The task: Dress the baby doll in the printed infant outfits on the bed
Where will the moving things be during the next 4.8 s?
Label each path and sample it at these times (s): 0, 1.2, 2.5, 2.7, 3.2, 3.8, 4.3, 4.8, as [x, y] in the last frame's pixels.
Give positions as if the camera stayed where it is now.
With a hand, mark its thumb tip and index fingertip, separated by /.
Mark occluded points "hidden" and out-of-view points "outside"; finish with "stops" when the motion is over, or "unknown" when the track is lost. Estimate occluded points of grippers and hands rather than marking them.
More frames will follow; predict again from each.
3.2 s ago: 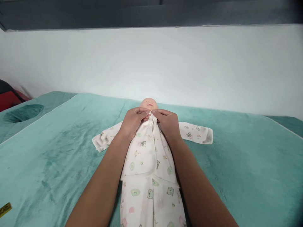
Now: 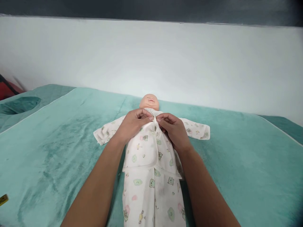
left hand: [154, 117]/[153, 119] [154, 134]/[153, 134] [157, 134]/[153, 134] [156, 133]/[152, 133] [154, 131]/[150, 130] [156, 132]/[152, 131] [155, 134]/[150, 133] [157, 138]/[146, 133]
right hand: [158, 120]/[157, 120] [154, 138]/[165, 142] [158, 134]/[157, 136] [154, 139]/[159, 136] [164, 134]/[162, 129] [157, 131]/[158, 132] [153, 139]/[156, 132] [152, 139]/[155, 134]

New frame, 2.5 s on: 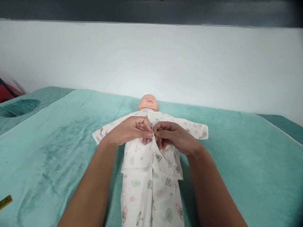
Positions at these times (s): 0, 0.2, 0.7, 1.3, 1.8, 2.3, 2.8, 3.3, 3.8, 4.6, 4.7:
left hand: [155, 135]/[150, 134] [154, 133]/[150, 133] [151, 132]/[148, 130] [154, 132]/[150, 131] [153, 135]/[148, 133] [155, 138]/[144, 134] [152, 133]/[147, 131] [151, 133]/[145, 133] [151, 133]/[144, 133] [151, 132]/[147, 133] [151, 133]/[147, 133]
right hand: [156, 134]/[155, 136] [152, 139]/[156, 137] [162, 134]/[160, 129] [155, 131]/[156, 132] [151, 140]/[154, 133] [150, 139]/[153, 135] [151, 141]/[153, 132] [150, 141]/[155, 134] [150, 139]/[153, 137] [153, 136]/[154, 135] [152, 135]/[154, 134]

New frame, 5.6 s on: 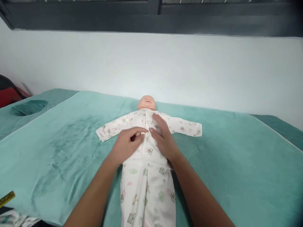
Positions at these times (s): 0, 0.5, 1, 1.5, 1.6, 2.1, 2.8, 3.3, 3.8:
left hand: [142, 136]/[146, 135] [123, 163]/[128, 156] [106, 141]/[101, 137] [94, 128]/[95, 125] [93, 128]/[95, 126] [113, 202]/[116, 190] outside outside/[109, 218] [139, 141]/[134, 128]
right hand: [151, 129]/[152, 116] [169, 170]/[165, 162] [190, 146]/[191, 141] [202, 131]/[204, 127] [206, 132]/[207, 128] [179, 203]/[178, 195] unknown

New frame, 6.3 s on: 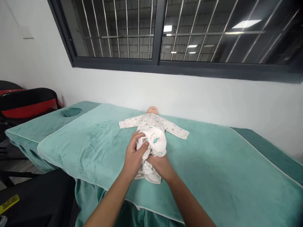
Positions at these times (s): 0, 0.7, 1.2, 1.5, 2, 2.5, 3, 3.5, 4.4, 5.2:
white baby outfit with teal prints: [152, 145] [196, 146] stops
left hand: [146, 142]/[146, 137] [138, 139]/[141, 138] [149, 115]/[152, 113] stops
right hand: [142, 155]/[148, 135] [193, 153]/[195, 142] [155, 116]/[156, 116] [151, 115]/[153, 118] [151, 116]/[154, 117] [154, 117]/[151, 118] [153, 117]/[153, 115] [153, 117]/[153, 115] [151, 115]/[154, 117] [156, 115]/[156, 116]

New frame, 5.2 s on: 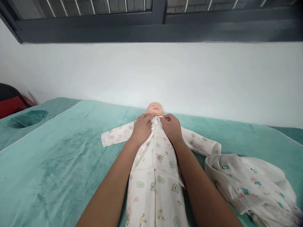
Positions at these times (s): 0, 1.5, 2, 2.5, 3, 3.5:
left hand: [149, 121]/[158, 116] [151, 129]/[159, 128] [152, 138]/[158, 139] [156, 143]/[157, 143] [159, 140]/[157, 142] [158, 139]/[161, 139]
right hand: [162, 118]/[162, 121] [161, 130]/[160, 132] [169, 132]/[168, 136] [155, 145]/[167, 151] [164, 144]/[168, 150] [163, 140]/[163, 147]

